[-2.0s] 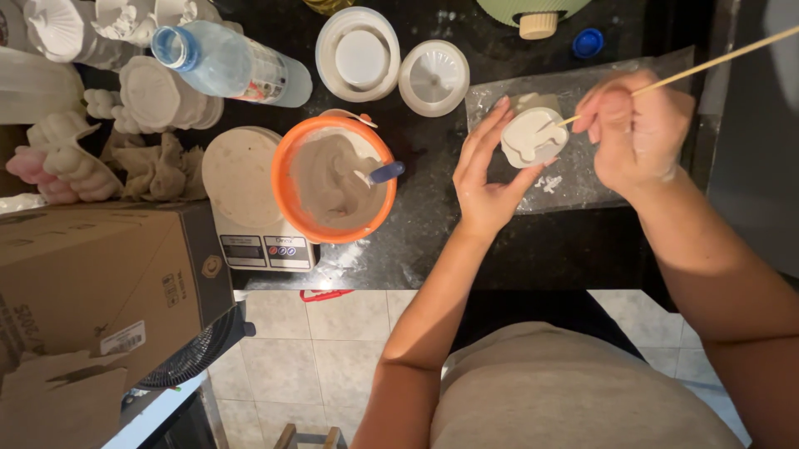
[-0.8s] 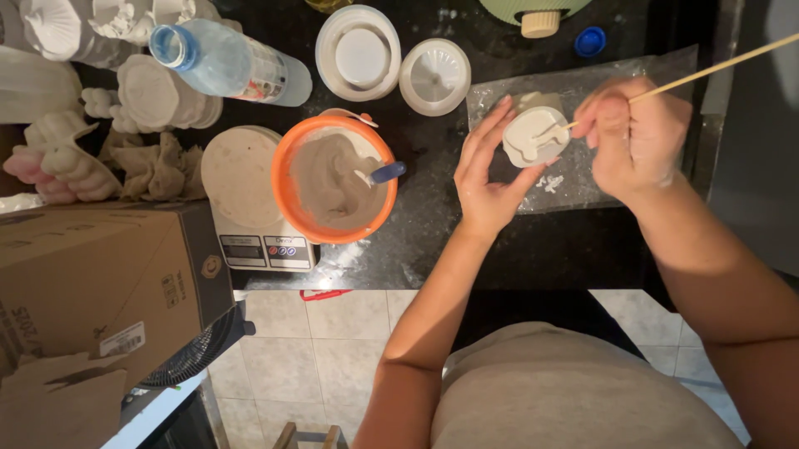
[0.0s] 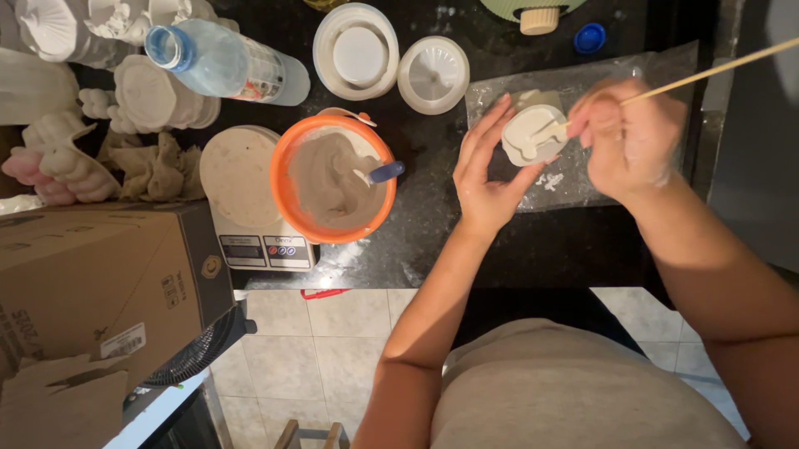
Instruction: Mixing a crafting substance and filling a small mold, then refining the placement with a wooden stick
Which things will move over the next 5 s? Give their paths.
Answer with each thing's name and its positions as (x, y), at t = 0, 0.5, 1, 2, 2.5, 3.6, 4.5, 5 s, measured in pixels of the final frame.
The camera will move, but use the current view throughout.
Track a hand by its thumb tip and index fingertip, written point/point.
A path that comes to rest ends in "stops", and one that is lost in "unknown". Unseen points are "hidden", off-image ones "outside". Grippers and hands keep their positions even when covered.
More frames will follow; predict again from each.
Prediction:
wooden skewer stick: (680, 84) (676, 92) (683, 93) (613, 117) stops
right hand: (622, 105)/(588, 119) (612, 109)/(581, 118) (614, 103)/(587, 120) (599, 168)/(623, 84) (576, 149)/(595, 65) (559, 156)/(566, 113) (588, 134)/(570, 83) (590, 161)/(584, 134)

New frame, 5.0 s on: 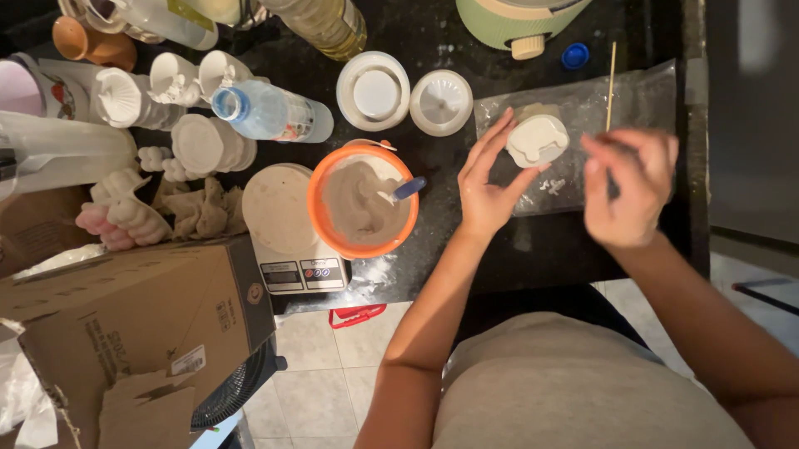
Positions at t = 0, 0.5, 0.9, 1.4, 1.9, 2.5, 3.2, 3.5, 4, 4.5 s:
crumpled beige rag: (202, 210) (202, 210) (202, 210) (202, 210) (202, 210) (202, 210) (202, 210) (202, 210) (202, 210) (179, 211)
left hand: (542, 164)/(514, 126) (543, 163)/(513, 127) (553, 175)/(552, 167) (546, 168)/(553, 163) (548, 170)/(556, 173) (549, 171)/(557, 171) (550, 171)/(558, 173) (549, 170)/(558, 172) (533, 282)/(540, 275) (210, 192)/(204, 192)
right hand: (591, 161)/(583, 139) (570, 165)/(551, 155) (569, 176)/(551, 153) (571, 181)/(552, 156) (569, 167)/(551, 138) (578, 196)/(585, 131) (575, 226)/(596, 136) (568, 208)/(584, 123) (658, 202)/(671, 113) unknown

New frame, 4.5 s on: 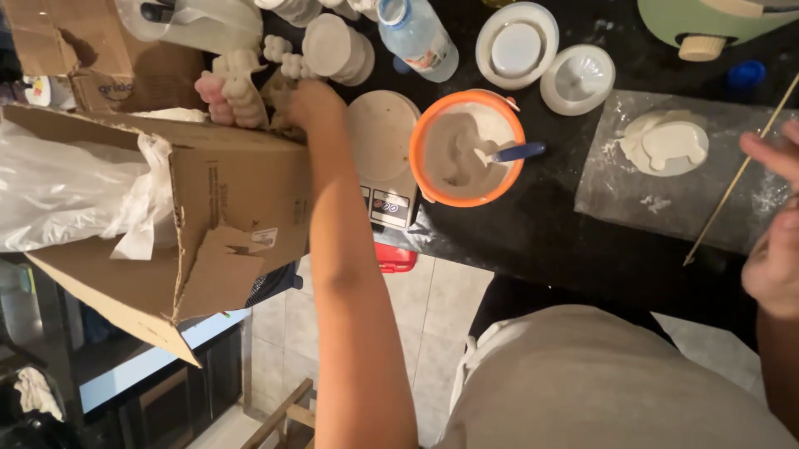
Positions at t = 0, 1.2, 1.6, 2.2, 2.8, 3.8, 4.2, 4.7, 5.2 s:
small white filled silicone mold: (665, 143) (665, 143) (665, 143) (665, 143) (684, 142) (679, 143) (682, 143) (674, 146) (675, 146)
crumpled beige rag: (285, 102) (464, 233) (466, 225) (457, 228) stops
left hand: (316, 94)/(309, 92) (464, 243)/(455, 216) (458, 234)/(463, 218) (684, 192)/(648, 126) (691, 166)/(674, 119) (692, 163)/(670, 114) (685, 163)/(670, 119) stops

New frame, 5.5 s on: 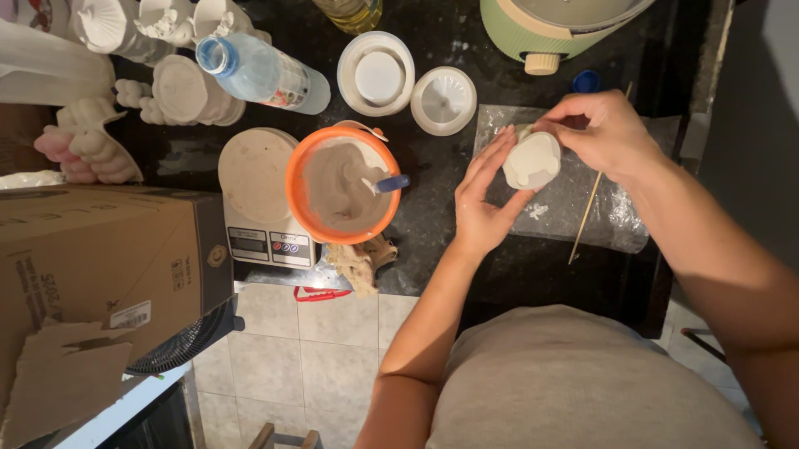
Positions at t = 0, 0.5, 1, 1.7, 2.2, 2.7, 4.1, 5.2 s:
left hand: (532, 181)/(512, 142) (492, 144)/(497, 133) (508, 190)/(497, 155) (362, 262)/(373, 253) (466, 250)/(467, 229) (492, 232)/(494, 202) (486, 233)/(477, 200) (495, 240)/(491, 204)
right hand: (534, 129)/(534, 126) (570, 129)/(566, 115) (551, 177)/(557, 130) (390, 211)/(389, 171) (541, 223)/(550, 204) (523, 220)/(532, 193) (526, 231)/(527, 211) (526, 229)/(528, 209)

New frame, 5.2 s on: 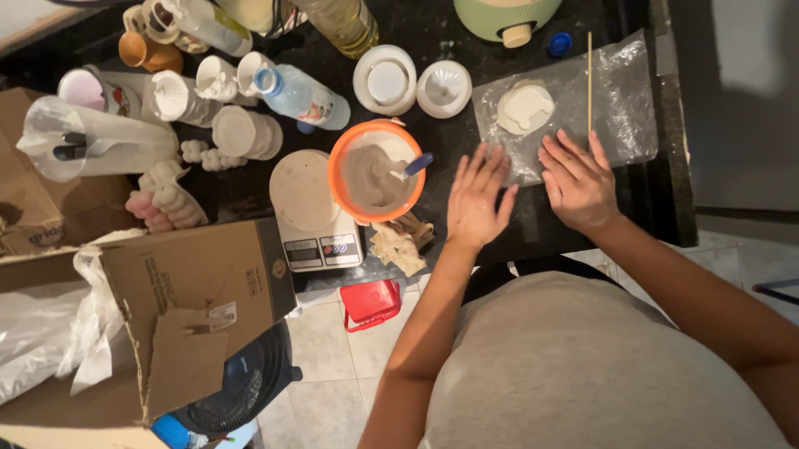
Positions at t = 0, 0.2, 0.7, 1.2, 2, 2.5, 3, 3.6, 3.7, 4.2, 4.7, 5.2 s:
left hand: (518, 186)/(506, 155) (521, 188)/(509, 158) (521, 189)/(511, 164) (531, 139)/(493, 97) (528, 124)/(509, 84) (527, 120)/(509, 81) (524, 120)/(506, 82) stops
right hand: (542, 170)/(539, 153) (539, 171)/(536, 153) (542, 169)/(539, 153) (528, 142)/(550, 69) (526, 132)/(546, 71) stops

